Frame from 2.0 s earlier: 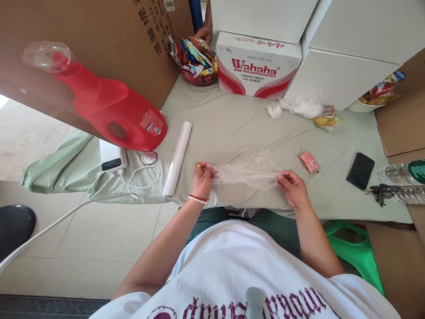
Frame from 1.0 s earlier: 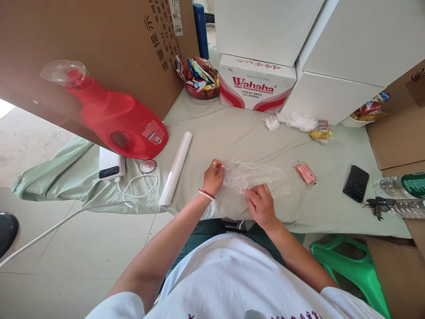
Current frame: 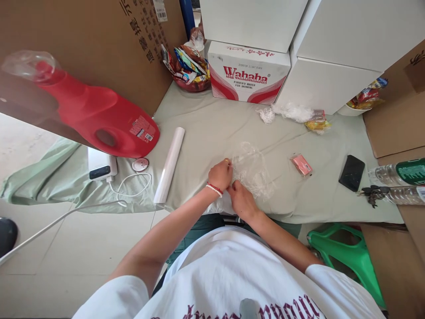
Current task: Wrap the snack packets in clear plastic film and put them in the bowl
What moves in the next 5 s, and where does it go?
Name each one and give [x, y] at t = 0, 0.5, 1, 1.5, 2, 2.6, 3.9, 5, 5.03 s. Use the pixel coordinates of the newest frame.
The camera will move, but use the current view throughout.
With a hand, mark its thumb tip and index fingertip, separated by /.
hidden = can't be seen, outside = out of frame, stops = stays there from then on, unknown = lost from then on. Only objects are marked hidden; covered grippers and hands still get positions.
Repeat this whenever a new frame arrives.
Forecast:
clear plastic film sheet: [251, 172] [243, 168] [245, 172] [245, 175] [246, 176] [246, 176] [237, 183] [229, 176] [229, 176]
small salmon-pink snack packet: [301, 165] [301, 165] [301, 165] [301, 165] [301, 165] [298, 161] [236, 175] [230, 172] [230, 172]
left hand: [230, 165]/[230, 164] [224, 170]/[226, 166] [228, 183]/[224, 167] [228, 184]/[224, 168] [220, 187]/[215, 171] [226, 176]/[223, 159] [212, 198]/[216, 200] [211, 164]/[211, 165] [213, 165]/[213, 165]
right hand: [230, 192]/[224, 189] [260, 176]/[260, 166] [269, 196]/[267, 193] [249, 219]/[253, 224] [222, 185]/[223, 170] [289, 164]/[296, 155] [257, 200]/[254, 201] [233, 185]/[223, 179] [233, 185]/[223, 179]

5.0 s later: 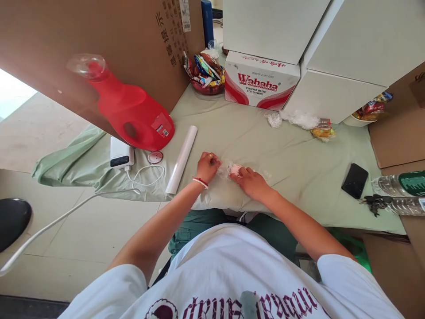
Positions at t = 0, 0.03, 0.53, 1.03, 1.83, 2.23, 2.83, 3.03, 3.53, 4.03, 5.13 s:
clear plastic film sheet: [238, 172] [238, 172] [247, 176] [241, 169] [316, 154] [316, 149] [316, 142] [316, 141] [319, 142] [323, 143] [323, 143]
small salmon-pink snack packet: [237, 170] [237, 170] [243, 172] [241, 169] [316, 154] [316, 149] [316, 143] [316, 140] [319, 141] [323, 143] [323, 143]
roll of plastic film: [182, 159] [182, 159] [182, 159] [182, 159] [182, 159] [182, 159] [182, 159] [182, 159] [182, 159] [172, 141] [194, 147]
translucent red bowl: [208, 84] [208, 84] [208, 84] [208, 84] [208, 84] [208, 84] [208, 84] [208, 84] [208, 84] [208, 84] [204, 99]
bunch of assorted snack packets: [205, 68] [205, 68] [205, 68] [205, 68] [205, 68] [205, 68] [205, 68] [205, 68] [205, 68] [205, 68] [201, 87]
left hand: [220, 162]/[219, 162] [222, 162]/[222, 163] [238, 186]/[242, 171] [238, 187]/[245, 175] [212, 183]/[214, 177] [211, 183]/[214, 178] [210, 185]/[214, 178] [210, 186]/[214, 178] [209, 183]/[213, 180] [170, 162]/[168, 151] [215, 111]/[215, 108]
right hand: [239, 182]/[230, 176] [240, 182]/[230, 176] [268, 195]/[265, 189] [248, 164]/[248, 164] [323, 150]/[326, 148] unknown

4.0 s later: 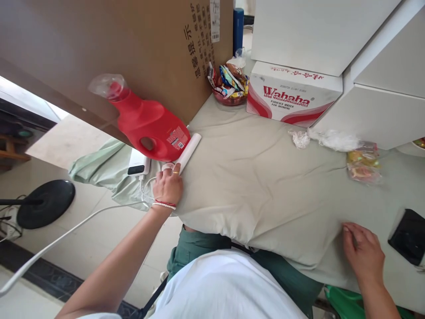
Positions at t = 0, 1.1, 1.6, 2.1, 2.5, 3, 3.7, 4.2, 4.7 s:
roll of plastic film: [185, 157] [200, 176] stops
translucent red bowl: [230, 96] [224, 111] [281, 153] [300, 170] [317, 186] [312, 225] [345, 236] [331, 216] [331, 216]
bunch of assorted snack packets: [228, 81] [222, 100] [275, 144] [273, 142] stops
bright pink wafer packet: hidden hidden hidden hidden [282, 165] [299, 201] [292, 174] stops
left hand: [181, 177]/[181, 164] [234, 125]/[234, 122] [260, 150]/[256, 154] unknown
right hand: [345, 231]/[341, 225] [334, 228]/[333, 225] [335, 228]/[333, 224] [335, 228]/[331, 224] [345, 216]/[352, 204] [350, 254]/[343, 248] [394, 276]/[385, 268] [406, 199]/[406, 211] unknown

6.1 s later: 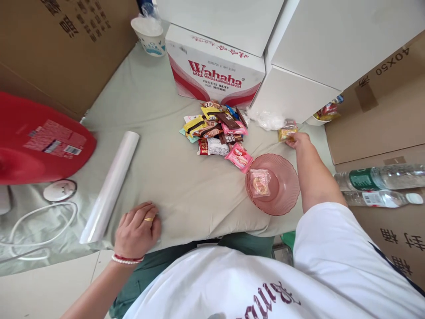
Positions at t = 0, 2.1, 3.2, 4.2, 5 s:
translucent red bowl: [272, 184] [272, 184] hidden [301, 140] [301, 140]
film-wrapped yellow snack packet: hidden [275, 186] hidden [301, 147] [301, 147]
film-wrapped red and green snack packet: [290, 124] [263, 168] hidden [295, 133] [295, 133]
crumpled clear plastic film sheet: [270, 120] [270, 120] [270, 120] [256, 212] [224, 225]
left hand: [156, 214]/[161, 211] [155, 216]/[161, 211] [155, 215]/[160, 212] [179, 219]/[182, 212] [216, 226]/[213, 212]

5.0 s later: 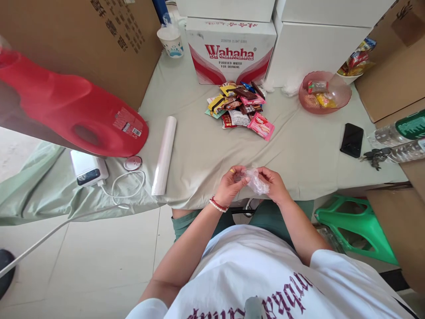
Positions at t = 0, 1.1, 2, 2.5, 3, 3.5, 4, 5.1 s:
crumpled clear plastic film sheet: [255, 181] [246, 183] [246, 172] [251, 169] [258, 166] [251, 169] [255, 165] [247, 159]
left hand: [248, 177]/[243, 171] [226, 166]/[224, 171] [207, 162]/[208, 163] [230, 172]/[223, 165] [231, 184]/[234, 180] [218, 169]/[218, 171] [240, 172]/[239, 155] [220, 139]/[216, 133]
right hand: [254, 173]/[253, 175] [263, 170]/[265, 168] [273, 165]/[276, 163] [270, 170]/[268, 164] [268, 154]/[268, 155] [260, 152]/[264, 152] [261, 164]/[255, 154] [262, 188]/[254, 175]

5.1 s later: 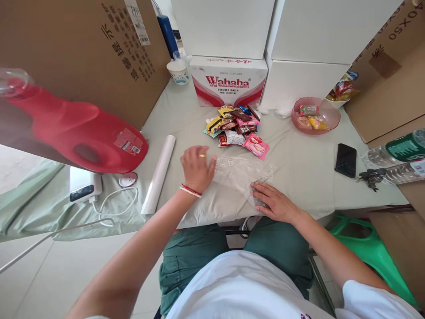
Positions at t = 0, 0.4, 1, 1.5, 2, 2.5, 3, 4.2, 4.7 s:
crumpled clear plastic film sheet: [240, 178] [243, 176] [242, 183] [245, 185] [243, 183] [244, 188] [244, 188] [241, 184] [236, 179]
white snack packet: [234, 138] [234, 138] [234, 138] [234, 138] [234, 138] [233, 138] [246, 163] [240, 187] [240, 187]
left hand: [215, 158]/[211, 151] [218, 179]/[224, 172] [220, 197]/[225, 173] [218, 194]/[223, 168] [215, 174]/[218, 168] [225, 183]/[219, 166] [225, 182]/[219, 165] [211, 188]/[216, 191] [207, 191]/[215, 188]
right hand: [256, 208]/[248, 194] [268, 200]/[261, 189] [245, 198]/[239, 191] [272, 183]/[262, 183] [219, 214]/[212, 209] [235, 145]/[235, 135] [249, 169]/[249, 162] [270, 196]/[262, 196] [249, 164]/[248, 156]

